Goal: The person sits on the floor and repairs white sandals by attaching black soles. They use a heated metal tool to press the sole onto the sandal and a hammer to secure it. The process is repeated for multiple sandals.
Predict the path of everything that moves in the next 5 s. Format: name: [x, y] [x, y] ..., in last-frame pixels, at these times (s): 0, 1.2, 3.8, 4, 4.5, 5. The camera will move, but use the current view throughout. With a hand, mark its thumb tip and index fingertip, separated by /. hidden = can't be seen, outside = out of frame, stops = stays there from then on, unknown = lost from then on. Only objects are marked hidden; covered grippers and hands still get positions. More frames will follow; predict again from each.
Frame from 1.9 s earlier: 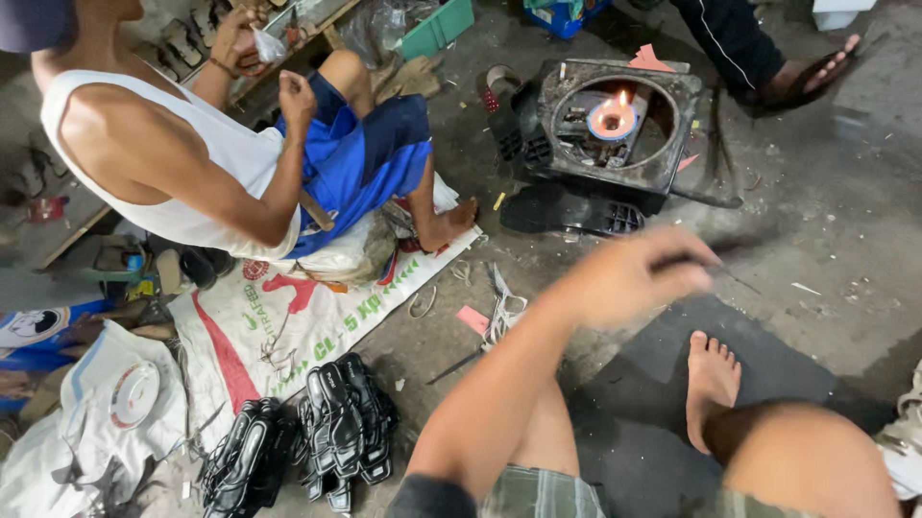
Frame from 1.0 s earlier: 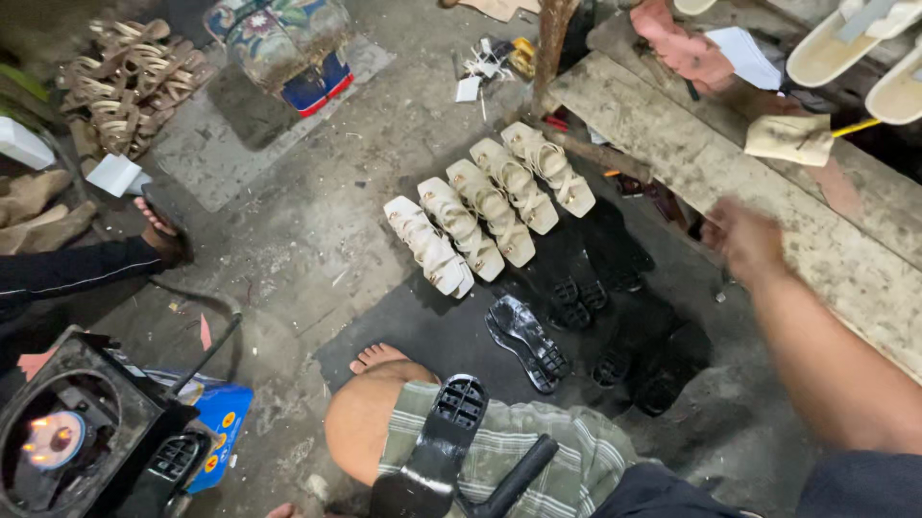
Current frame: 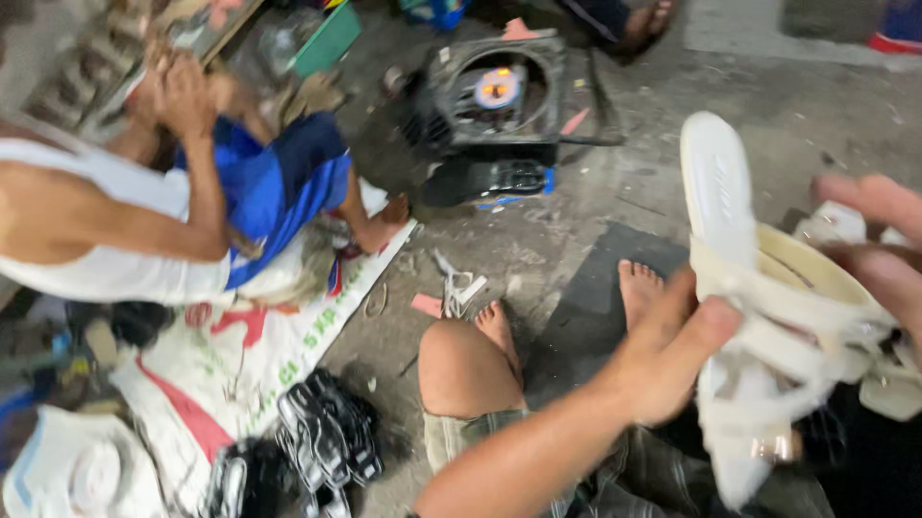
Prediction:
white strappy sandal: [756, 317] [465, 61] outside outside [576, 486] outside
left hand: [722, 303]/[756, 282] [664, 250]/[648, 213] [622, 486]/[603, 404] [608, 482]/[584, 398] [541, 473]/[583, 415] [539, 499]/[588, 430]
right hand: [822, 278]/[826, 201] [474, 70]/[475, 47] [701, 439]/[697, 394] [716, 462]/[713, 417] outside/[706, 478] outside/[695, 476]

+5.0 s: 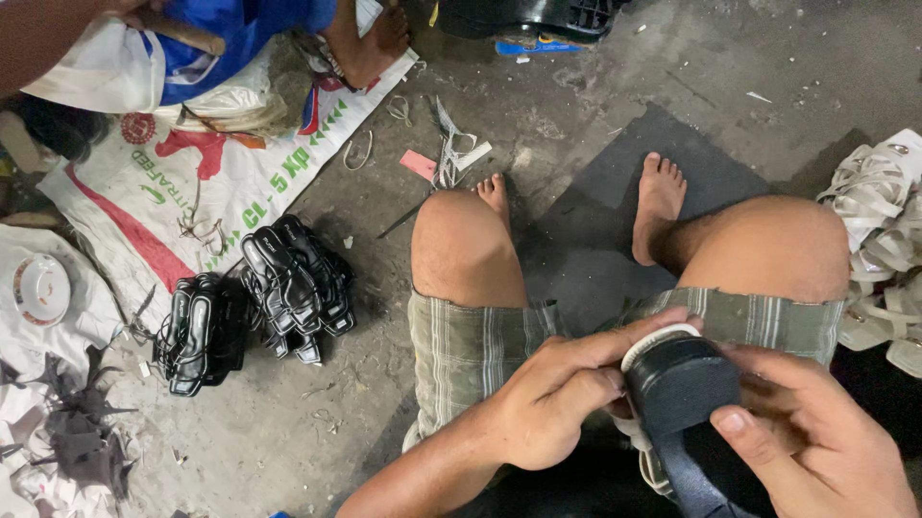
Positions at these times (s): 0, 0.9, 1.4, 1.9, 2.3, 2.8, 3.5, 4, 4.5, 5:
white strappy sandal: [645, 417] [634, 373] [651, 382] [617, 371] [671, 376] [713, 374] [753, 353] [715, 418] [736, 443] [734, 442]
black sandal sole: [689, 432] [676, 444] [683, 452] [654, 449] [663, 436] [758, 425] [764, 432] [722, 462] [742, 505] [745, 504]
left hand: [607, 380]/[676, 313] [663, 423]/[667, 332] [680, 437]/[683, 355] [675, 413]/[656, 352] [571, 336]/[558, 294] [675, 511]/[634, 392] [755, 448]/[731, 400] [688, 441]/[674, 402] [747, 498]/[747, 467] outside/[746, 469]
right hand: [727, 416]/[732, 362] [699, 440]/[698, 386] [687, 456]/[682, 392] [658, 447]/[662, 375] [724, 508]/[715, 457] [822, 388]/[840, 388] [821, 393]/[830, 364] [824, 454]/[809, 437] [785, 515]/[778, 491] [771, 513]/[772, 485]

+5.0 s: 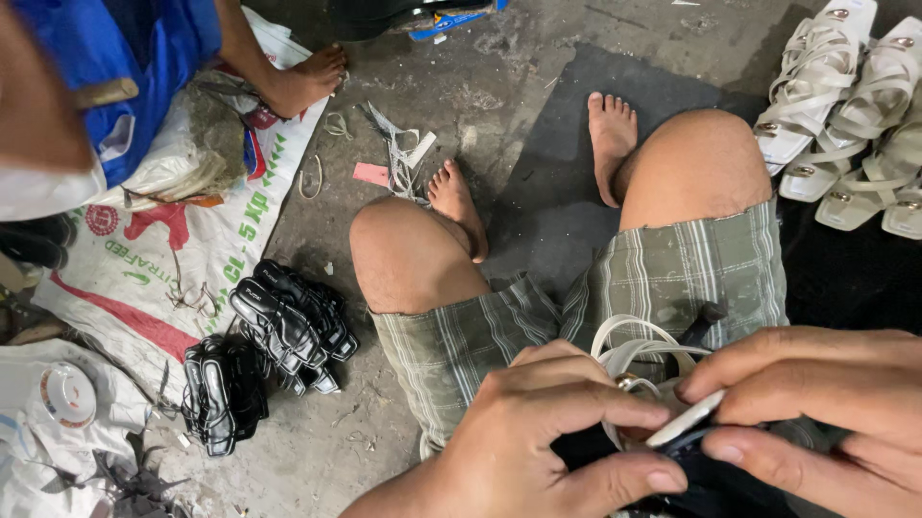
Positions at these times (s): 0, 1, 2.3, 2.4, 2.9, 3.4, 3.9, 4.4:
white strappy sandal: [660, 388] [681, 302] [597, 342] [586, 320] [563, 295] [606, 284] [615, 292] [753, 373]
black sandal sole: [677, 449] [627, 405] [599, 301] [588, 284] [563, 264] [615, 257] [637, 257] [795, 312]
left hand: [665, 474]/[654, 419] [656, 418]/[609, 370] [450, 274]/[468, 263] [449, 262]/[444, 244] [650, 280]/[645, 251] [649, 276]/[636, 260] [655, 278]/[638, 234] [757, 420]/[739, 330]
right hand: [720, 448]/[718, 418] [655, 400]/[655, 360] [688, 343]/[664, 268] [674, 307]/[665, 252] [663, 288]/[662, 237] [692, 284]/[681, 243] [713, 265]/[688, 235] [822, 444]/[829, 349]

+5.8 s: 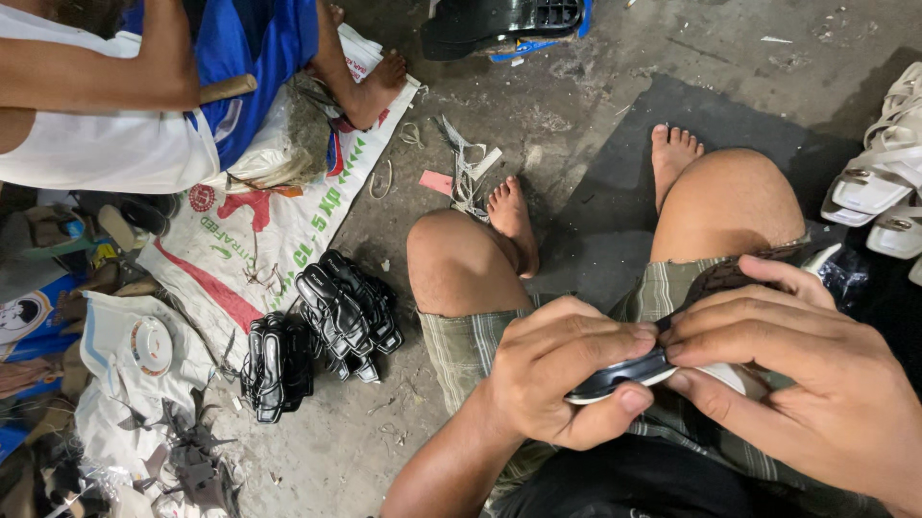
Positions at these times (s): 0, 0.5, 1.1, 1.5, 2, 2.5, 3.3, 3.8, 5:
white strappy sandal: [706, 367] [624, 333] [635, 331] [637, 260] [626, 307] [639, 320] [629, 266] [593, 9] [542, 157]
black sandal sole: [684, 331] [625, 299] [657, 287] hidden hidden hidden hidden hidden [566, 103]
left hand: [643, 389]/[640, 341] [584, 342]/[582, 292] [615, 336]/[614, 285] [613, 342]/[592, 265] [558, 277]/[568, 248] [578, 287]/[598, 268] [537, 228]/[568, 212] [511, 40]/[523, 29] [504, 112]/outside
right hand: [678, 386]/[679, 359] [712, 313]/[693, 262] [707, 293]/[706, 269] [717, 359]/[717, 235] [663, 333]/[679, 296] [687, 348]/[708, 318] [702, 294]/[730, 254] [672, 98]/[700, 38] [726, 147]/[658, 154]

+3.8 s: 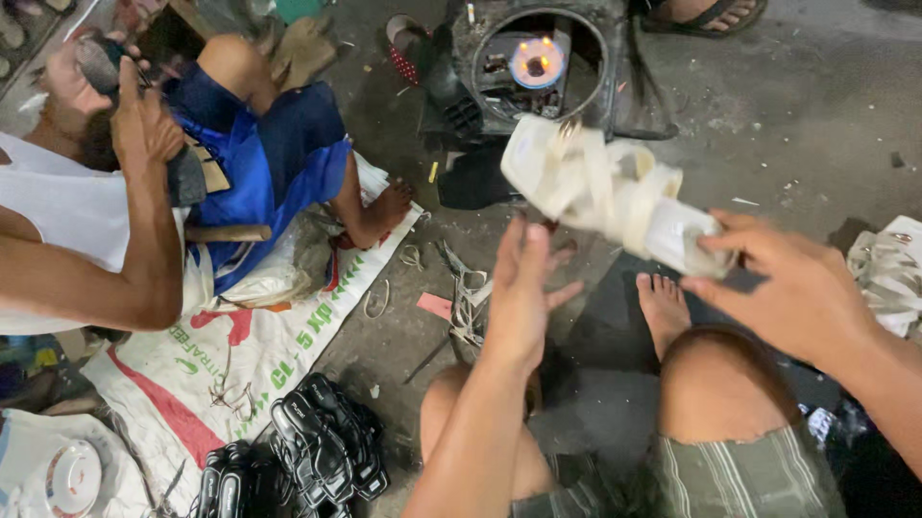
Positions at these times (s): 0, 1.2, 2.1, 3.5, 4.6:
white strappy sandal: [612, 194] [587, 356] outside outside outside
black sandal sole: hidden [612, 310] outside outside outside
left hand: [551, 234]/[554, 211] [571, 345]/[464, 208] outside/[580, 489] outside/[596, 500] outside/[584, 453]
right hand: [689, 283]/[711, 234] [756, 355]/[689, 348] outside outside outside

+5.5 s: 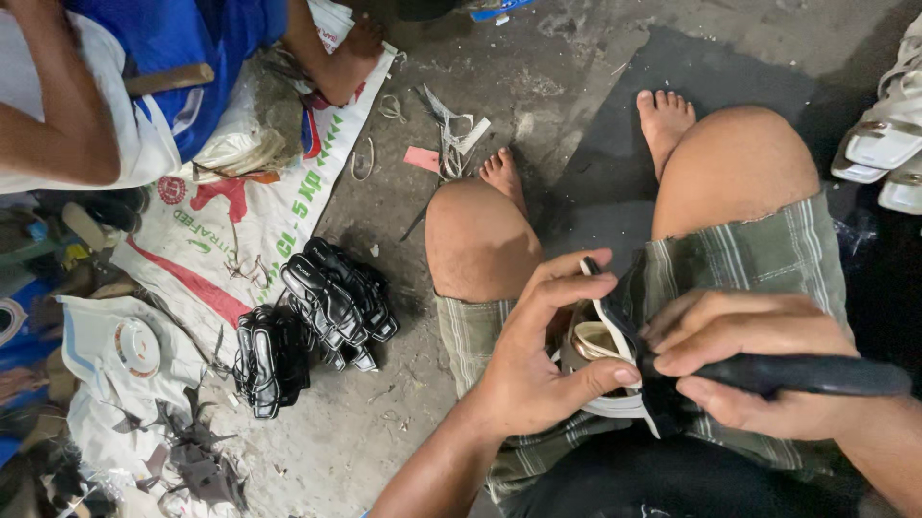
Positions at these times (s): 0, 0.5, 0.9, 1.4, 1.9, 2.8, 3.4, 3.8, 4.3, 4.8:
white strappy sandal: [605, 353] [614, 359] [622, 366] [626, 374] [651, 336] [638, 387] [637, 380] [642, 376] [678, 371] [632, 320]
black sandal sole: [631, 345] [647, 352] [652, 358] [663, 368] [697, 326] [674, 410] [695, 411] [712, 422] [707, 367] [650, 315]
black-handled hammer: [771, 374] [796, 379] [807, 391] [814, 364] [893, 379] [816, 471] [830, 473] [843, 432] [836, 441] [817, 423]
left hand: [634, 381]/[600, 289] [645, 394]/[625, 317] [648, 376]/[635, 316] [653, 374]/[650, 329] [698, 383]/[695, 244] [675, 453]/[682, 353] [694, 451]/[715, 391] [708, 456]/[721, 382] [719, 391]/[661, 270] [669, 390]/[629, 247]
right hand: [684, 389]/[672, 367] [714, 408]/[685, 386] [709, 391]/[693, 370] [733, 389]/[705, 363] [780, 389]/[757, 363] [742, 476]/[722, 459] [749, 478]/[738, 455] [763, 464]/[738, 441] [739, 428]/[739, 373] [736, 435]/[722, 408]

